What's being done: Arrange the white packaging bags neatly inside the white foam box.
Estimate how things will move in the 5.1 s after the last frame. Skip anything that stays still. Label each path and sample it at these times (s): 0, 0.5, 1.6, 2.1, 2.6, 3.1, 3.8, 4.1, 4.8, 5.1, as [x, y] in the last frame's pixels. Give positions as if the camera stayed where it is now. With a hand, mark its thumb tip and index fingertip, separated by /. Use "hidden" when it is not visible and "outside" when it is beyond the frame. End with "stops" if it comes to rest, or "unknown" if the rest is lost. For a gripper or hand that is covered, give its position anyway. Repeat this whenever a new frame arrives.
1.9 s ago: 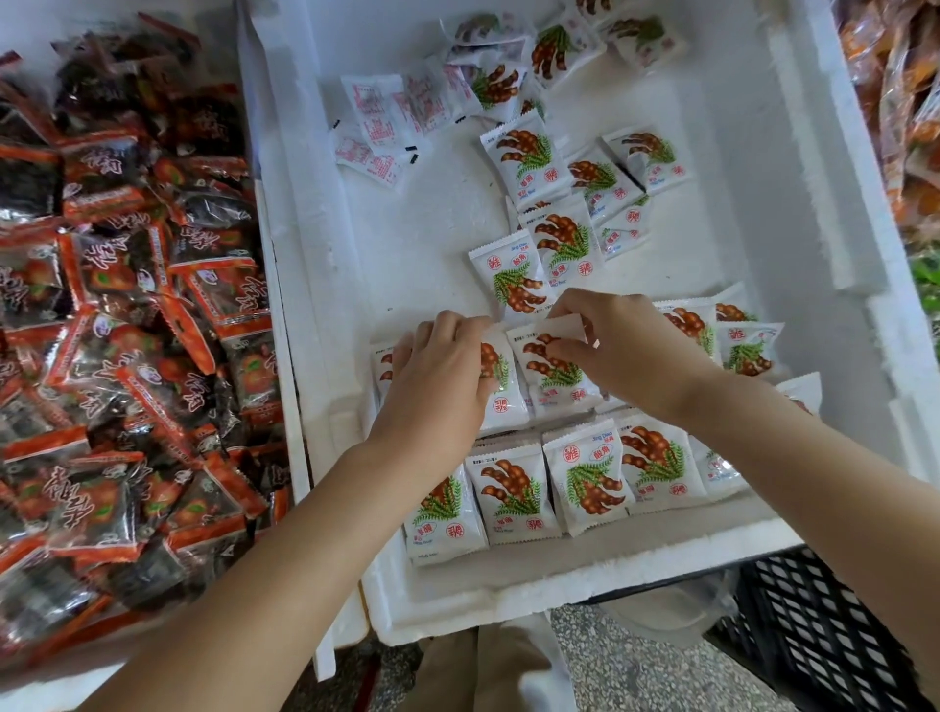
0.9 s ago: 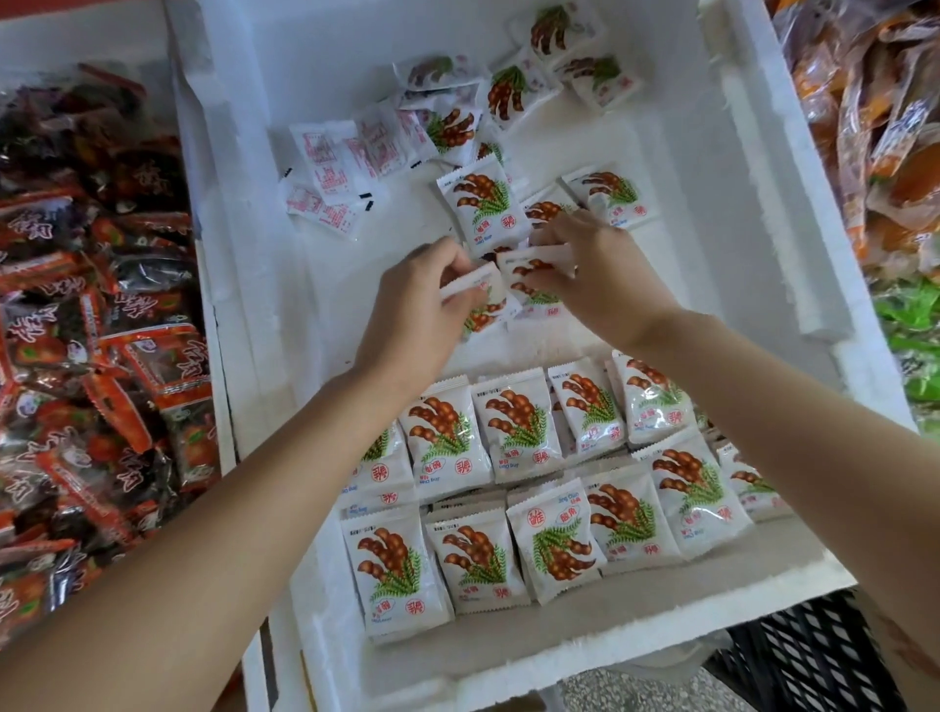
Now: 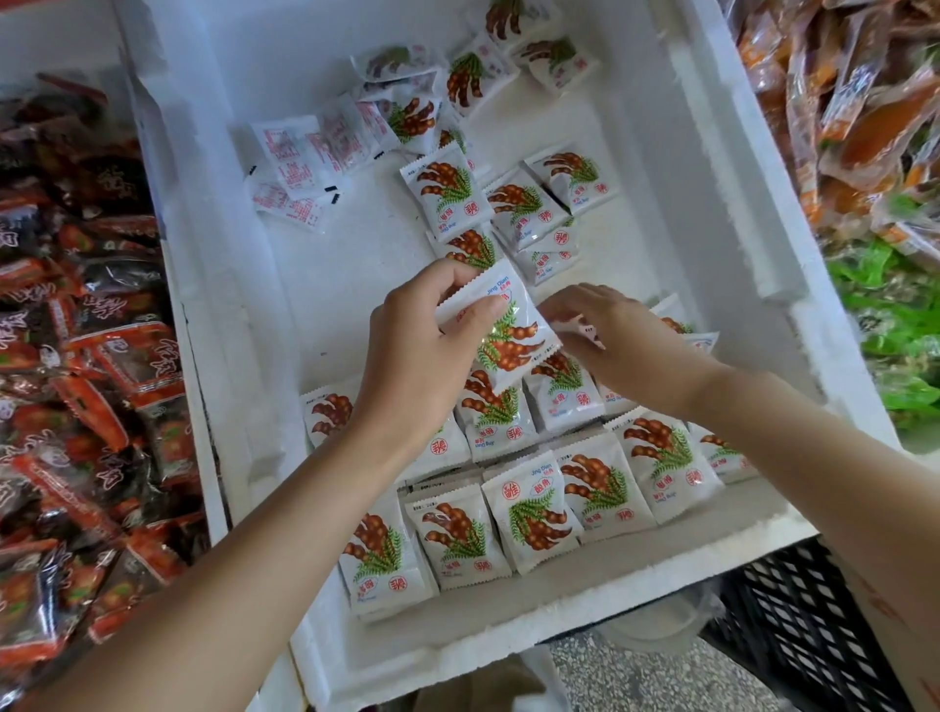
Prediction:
white tamarind snack packet: [499, 326] [630, 318] [627, 359] stops
white tamarind snack packet: [446, 189] [446, 189] [446, 189] [456, 210] [450, 241] [411, 243] [339, 287] [295, 312] [334, 425] [366, 436]
white tamarind snack packet: [520, 206] [520, 206] [520, 206] [519, 198] [574, 187] [465, 247] [392, 273] [352, 290] [392, 413] [428, 457]
white tamarind snack packet: [470, 250] [470, 250] [470, 250] [470, 250] [470, 250] [481, 262] [489, 271] [456, 315] [455, 541] [459, 545]
left hand: [497, 296]/[495, 296] [578, 320]/[566, 285] [472, 242]/[459, 204] [472, 226]/[434, 184] [466, 233]/[453, 228] [447, 204]/[466, 226] [412, 294]/[392, 259] [376, 315]/[358, 284] [410, 427]/[391, 390] [450, 470]/[433, 425]
right hand: [552, 319]/[534, 309] [617, 314]/[633, 320] [535, 219]/[541, 162] [508, 234]/[545, 166] [566, 180]/[596, 201] [466, 245]/[499, 243] [479, 267]/[487, 226] [445, 312]/[452, 295] [446, 483]/[434, 471] [455, 446]/[453, 438]

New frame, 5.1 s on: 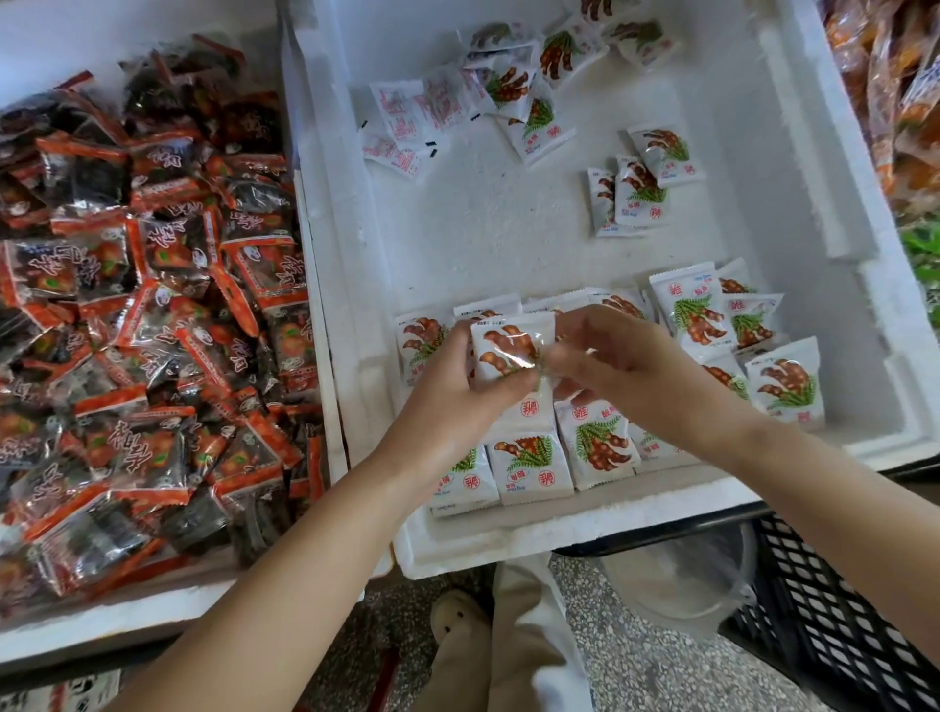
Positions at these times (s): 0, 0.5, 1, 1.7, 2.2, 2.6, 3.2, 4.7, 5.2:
white tamarind snack packet: [463, 341] [500, 361] [563, 375] [606, 438] [598, 439] stops
white tamarind snack packet: [514, 364] [615, 372] [609, 438] [687, 401] [671, 423] stops
white tamarind snack packet: [665, 151] [665, 151] [665, 151] [665, 151] [665, 151] [665, 151] [681, 131] [741, 298] [747, 292]
white tamarind snack packet: [640, 191] [640, 191] [640, 191] [640, 191] [640, 191] [640, 191] [649, 201] [690, 241] [804, 279]
white tamarind snack packet: [605, 203] [605, 203] [605, 203] [605, 203] [605, 203] [605, 203] [613, 213] [637, 259] [693, 296]
left hand: [537, 372]/[525, 332] [501, 339]/[493, 321] [568, 384]/[557, 329] [621, 420]/[614, 355] [619, 426]/[621, 363] [618, 216]/[598, 185] [647, 216]/[622, 200] [676, 263]/[654, 238] [728, 271]/[731, 260]
right hand: [545, 348]/[540, 347] [620, 349]/[639, 357] [607, 402]/[615, 373] [670, 371]/[665, 361] [657, 376]/[636, 343] [674, 187]/[671, 156] [660, 161]/[695, 142] [778, 303]/[773, 224] [797, 232]/[812, 227]

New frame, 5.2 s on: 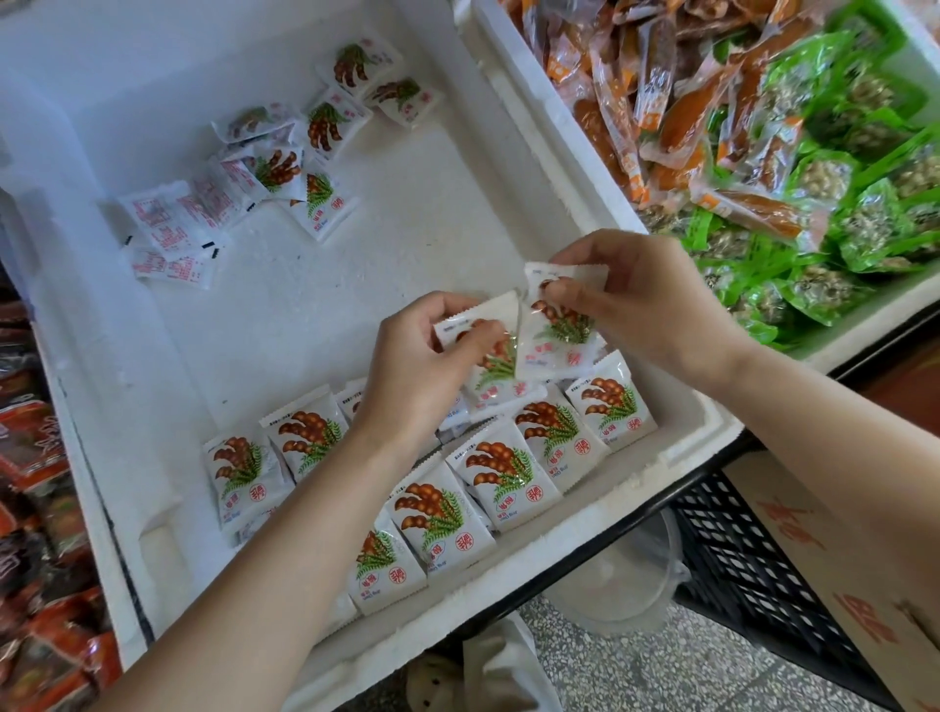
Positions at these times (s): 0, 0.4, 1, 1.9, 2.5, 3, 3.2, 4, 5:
white tamarind snack packet: [561, 319] [610, 402] stops
white tamarind snack packet: [485, 349] [475, 363] [532, 397] [557, 443] [562, 437] stops
white tamarind snack packet: [355, 63] [355, 63] [355, 63] [355, 63] [355, 63] [355, 63] [355, 63] [317, 115] [327, 254]
white tamarind snack packet: [402, 98] [402, 98] [402, 98] [402, 98] [402, 98] [383, 107] [396, 136] [453, 256] [453, 256]
white tamarind snack packet: [331, 123] [331, 123] [331, 123] [331, 123] [331, 123] [331, 123] [349, 198] [384, 283] [384, 283]
white tamarind snack packet: [275, 169] [275, 169] [275, 169] [275, 169] [275, 169] [289, 158] [316, 239] [350, 345] [350, 345]
white tamarind snack packet: [253, 122] [253, 122] [253, 122] [253, 122] [253, 122] [292, 166] [308, 184] [315, 292] [315, 292]
white tamarind snack packet: [320, 201] [320, 201] [320, 201] [320, 201] [320, 201] [320, 201] [357, 271] [375, 341] [375, 341]
white snack packet with red print: [163, 220] [163, 220] [163, 220] [163, 220] [163, 220] [163, 220] [163, 220] [235, 211] [210, 294]
white snack packet with red print: [170, 266] [170, 266] [170, 266] [170, 266] [170, 266] [170, 266] [170, 266] hidden [254, 338]
left hand: [497, 324]/[497, 314] [479, 326]/[475, 328] [521, 355]/[518, 360] [515, 465]/[516, 392] [278, 239]/[258, 188] [312, 168]/[282, 119] [342, 231]/[319, 190] [251, 220]/[240, 192] [232, 279]/[215, 274]
right hand: [540, 277]/[548, 271] [600, 360]/[586, 368] [544, 342]/[529, 337] [555, 423]/[534, 398] [394, 180]/[382, 111] [376, 126]/[368, 104] [373, 208]/[364, 188] [320, 135]/[301, 95] [334, 230]/[354, 219]

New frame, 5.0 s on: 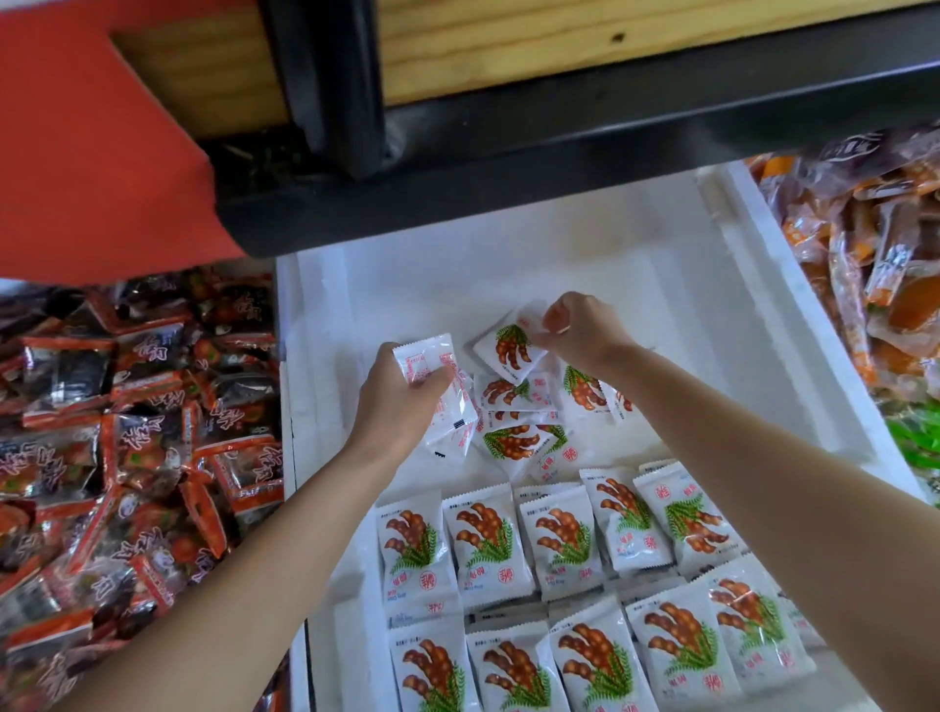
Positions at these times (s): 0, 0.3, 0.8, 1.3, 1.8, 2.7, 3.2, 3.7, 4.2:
white tamarind snack packet: [513, 346] [501, 342] [448, 399] [410, 428] [379, 460] [350, 527] [454, 588] [498, 566] [506, 614]
white tamarind snack packet: [515, 391] [515, 391] [515, 391] [506, 396] [466, 471] outside outside stops
white snack packet with red print: [429, 374] [426, 386] [399, 381] hidden hidden hidden [392, 590] [417, 588] [402, 583]
white snack packet with red print: [452, 423] [456, 423] [483, 448] [432, 477] [412, 507] [395, 569] hidden hidden hidden
left hand: [445, 362]/[426, 351] [433, 373]/[434, 360] [464, 408]/[454, 378] [430, 436]/[412, 410] [401, 468]/[383, 441] [379, 533]/[354, 502] [445, 567]/[447, 551] [446, 570]/[441, 544] [413, 547]/[420, 550]
right hand: [530, 330]/[547, 321] [516, 321]/[521, 320] [480, 354]/[476, 361] [495, 407]/[506, 353] [455, 435]/[475, 423] [415, 686]/[413, 630] [453, 548]/[452, 535] [519, 551]/[531, 536] [502, 599]/[548, 607]

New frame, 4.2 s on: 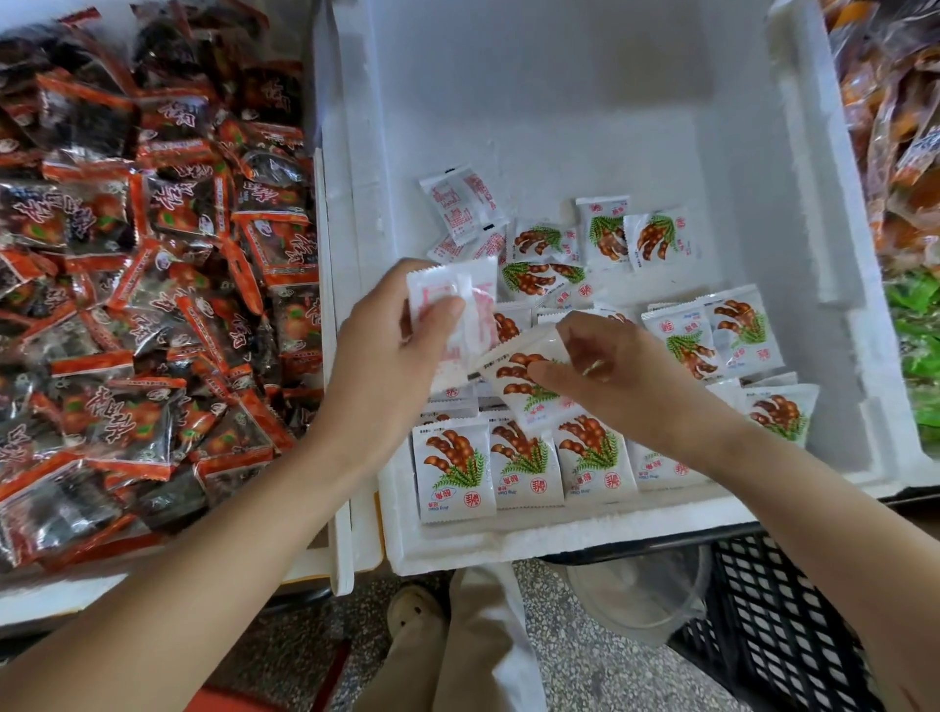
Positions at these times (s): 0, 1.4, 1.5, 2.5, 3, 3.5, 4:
white tamarind snack packet: [529, 374] hidden hidden hidden hidden [457, 468] [457, 468]
white snack packet with red print: [452, 311] [582, 378] [591, 377] [603, 413] [597, 444] stops
left hand: [458, 297]/[470, 290] [633, 399]/[610, 361] [630, 402]/[619, 360] [592, 421]/[591, 394] [547, 433]/[547, 392] [553, 322]/[553, 293] [577, 264]/[573, 220]
right hand: [527, 361]/[566, 373] [612, 335]/[602, 330] [620, 326]/[603, 339] [610, 376]/[610, 373] [593, 403]/[582, 387] [612, 313]/[608, 277] [627, 271]/[647, 202]

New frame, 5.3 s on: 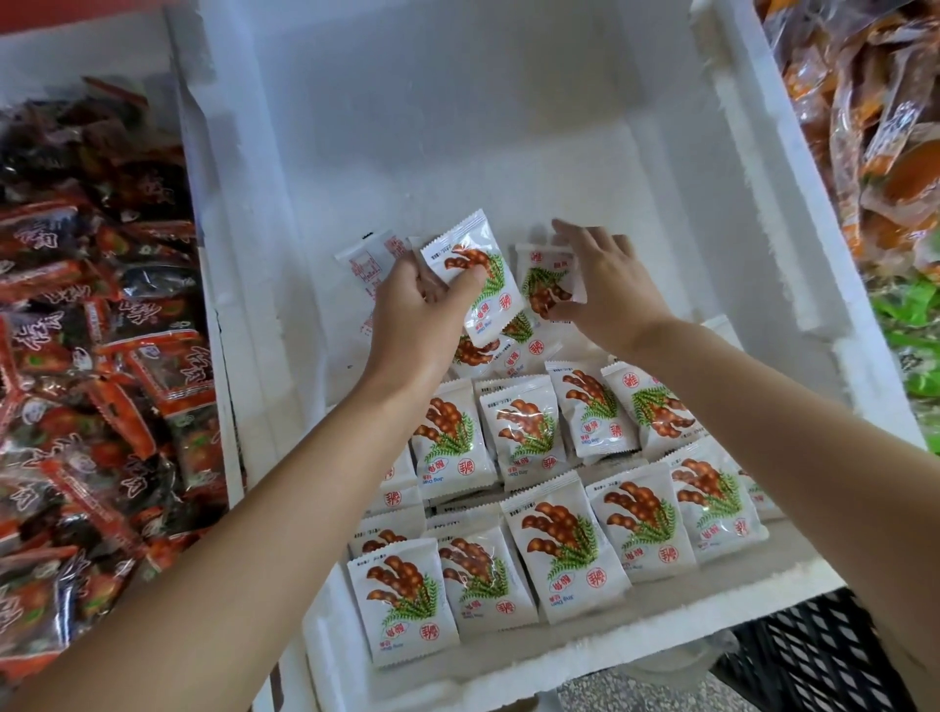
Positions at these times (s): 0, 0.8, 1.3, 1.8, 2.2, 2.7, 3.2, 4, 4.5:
white tamarind snack packet: [473, 276] [433, 307] [377, 342] [387, 381] [459, 409] [522, 411] [534, 426] stops
white tamarind snack packet: [548, 279] [490, 347] [466, 398] [453, 436] [454, 447] stops
white tamarind snack packet: hidden [392, 322] [311, 332] [321, 372] [390, 375] [418, 387] [494, 367] [590, 386] [623, 374]
left hand: [473, 267]/[464, 256] [448, 313]/[433, 302] [374, 330]/[345, 315] [384, 378]/[357, 355] [425, 383]/[412, 376] [419, 371]/[424, 355] [513, 380]/[481, 311] [587, 374]/[572, 348] [557, 419]/[544, 336]
right hand: [553, 304]/[557, 215] [486, 370]/[495, 306] [455, 394]/[474, 388] [449, 414]/[449, 352] [464, 398]/[464, 390] [522, 382]/[514, 366] [518, 337]/[520, 341] [597, 408]/[618, 380] [618, 362]/[612, 320]

